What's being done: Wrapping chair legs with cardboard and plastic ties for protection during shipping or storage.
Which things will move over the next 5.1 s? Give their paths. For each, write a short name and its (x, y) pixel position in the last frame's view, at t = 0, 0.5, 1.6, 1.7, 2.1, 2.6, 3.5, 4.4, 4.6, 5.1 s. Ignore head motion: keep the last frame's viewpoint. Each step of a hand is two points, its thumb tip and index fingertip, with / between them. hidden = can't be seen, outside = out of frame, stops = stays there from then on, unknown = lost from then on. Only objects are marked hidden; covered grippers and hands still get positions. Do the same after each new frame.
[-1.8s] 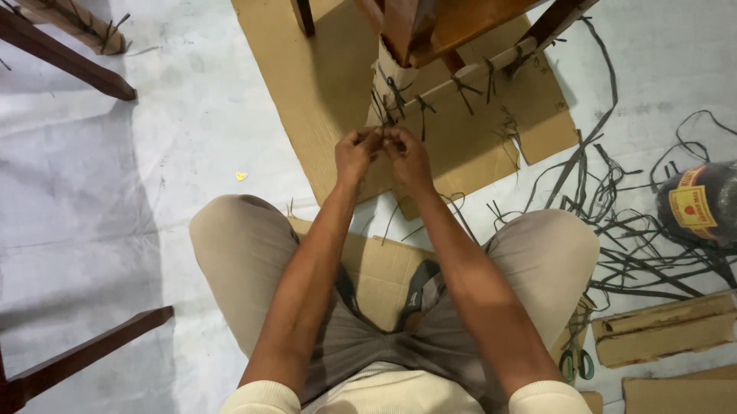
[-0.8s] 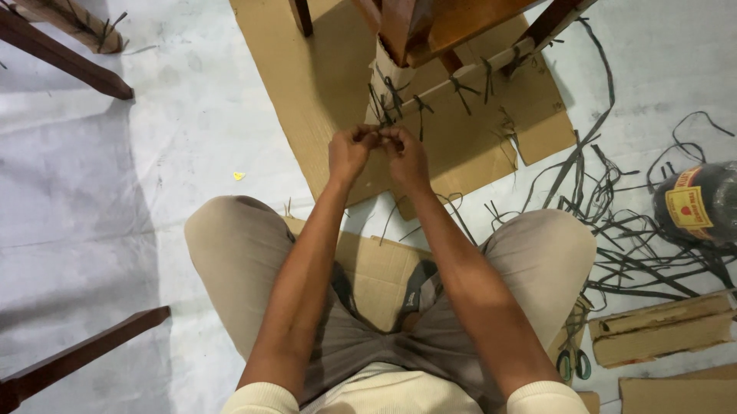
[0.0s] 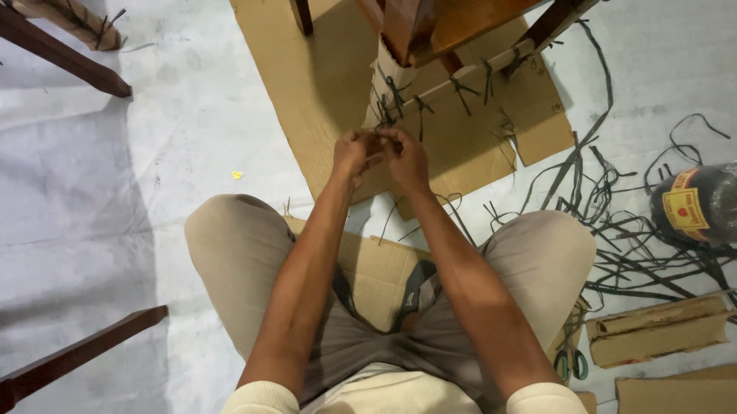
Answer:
thin black plastic tie: (375, 137) (380, 131) (392, 123) (394, 123) (402, 131) (430, 180) (468, 194) (466, 201) (461, 202) (437, 217)
left hand: (369, 132)/(376, 133) (362, 120)/(366, 125) (362, 115)/(366, 127) (367, 123)/(370, 130) (369, 132)/(375, 145) (417, 168)/(413, 168) (429, 192)/(425, 191) (464, 178)/(459, 188) (445, 162)/(448, 171) (432, 184)/(422, 181)
right hand: (384, 139)/(383, 132) (391, 132)/(393, 138) (414, 125)/(412, 135) (416, 125)/(412, 134) (426, 140)/(421, 143) (441, 183)/(437, 186) (470, 230)/(477, 223) (471, 221)/(469, 222) (472, 228)/(466, 229) (471, 220)/(469, 224)

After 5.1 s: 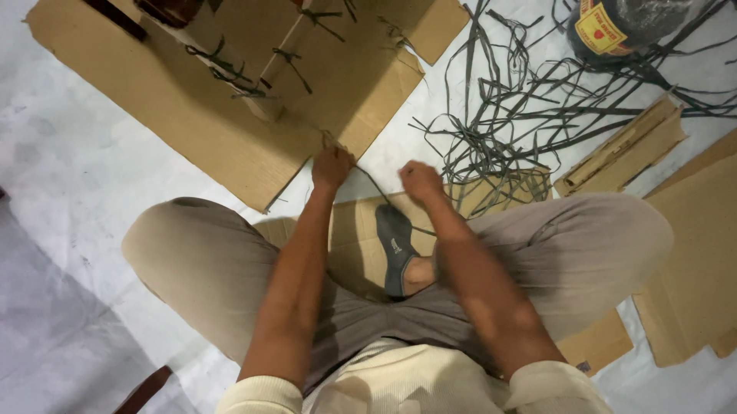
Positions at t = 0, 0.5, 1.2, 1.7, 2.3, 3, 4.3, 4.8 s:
thin black plastic tie: (371, 181) (378, 178) (375, 141) (383, 147) (379, 151) (381, 141) stops
left hand: (349, 152)/(341, 154) (366, 154)/(366, 165) (337, 122)/(343, 125) (339, 126)/(341, 126) (371, 147)/(371, 148) (377, 142)/(377, 148) (378, 148)/(378, 143) (379, 145)/(381, 139)
right hand: (400, 169)/(402, 173) (431, 138)/(435, 138) (406, 155)/(401, 164) (426, 158)/(426, 168) (383, 150)/(386, 156) (387, 144)/(380, 139) (386, 142)/(387, 147) (386, 139)/(387, 144)

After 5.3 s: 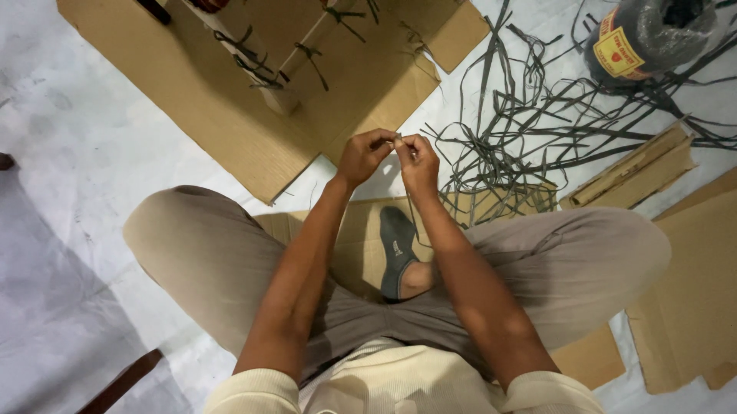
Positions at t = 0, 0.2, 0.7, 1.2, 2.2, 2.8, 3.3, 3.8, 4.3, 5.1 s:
left hand: (393, 143)/(394, 137) (394, 145)/(393, 141) (392, 142)/(392, 140) (387, 140)/(391, 141) (388, 138)/(388, 136) (392, 137)/(393, 134) (389, 132)/(389, 131) (382, 124)/(383, 129) (384, 130)/(386, 134) (393, 150)/(396, 136)

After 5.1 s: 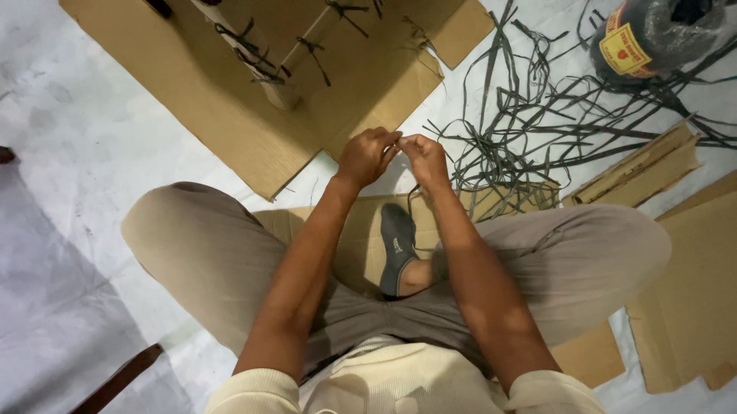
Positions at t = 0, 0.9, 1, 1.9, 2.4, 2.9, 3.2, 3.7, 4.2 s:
thin black plastic tie: (398, 141) (417, 161) (408, 163) (407, 173) (412, 175) (406, 174) stops
tangled bunch of black plastic ties: (500, 163) (500, 163) (500, 163) (500, 163) (504, 158) (463, 153) (466, 158) stops
long wide black plastic strip: (499, 32) (499, 32) (499, 32) (499, 32) (499, 32) (499, 32) (499, 32) (463, 49) (413, 54)
left hand: (398, 148)/(401, 134) (406, 168)/(408, 173) (396, 159)/(394, 161) (372, 164)/(371, 150) (374, 166)/(373, 157) (375, 181)/(373, 169) stops
right hand: (402, 141)/(398, 145) (425, 149)/(427, 150) (420, 155)/(422, 159) (421, 160)/(424, 154) (468, 157)/(470, 159) (444, 144)/(446, 143) (479, 130)/(487, 129) (448, 129)/(459, 109) (415, 142)/(414, 135)

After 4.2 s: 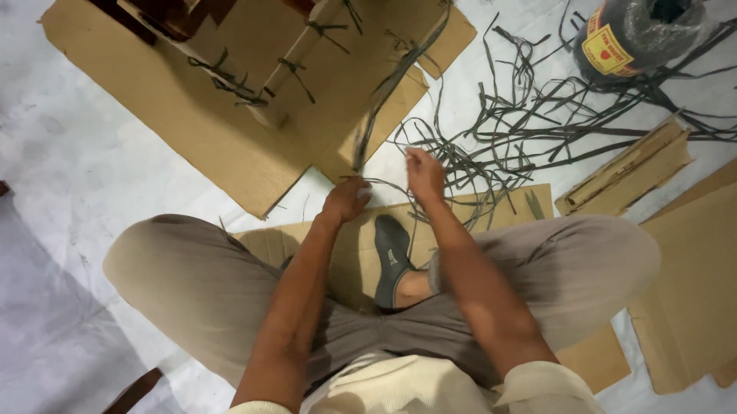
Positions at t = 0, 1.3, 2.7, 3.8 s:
thin black plastic tie: (398, 189) (396, 189) (394, 196) (364, 173)
left hand: (369, 197)/(367, 188) (372, 199)/(371, 188) (376, 180)/(373, 176) (359, 162)/(355, 165)
right hand: (408, 157)/(407, 150) (427, 155)/(429, 146) (401, 152)/(399, 139) (360, 181)/(359, 168)

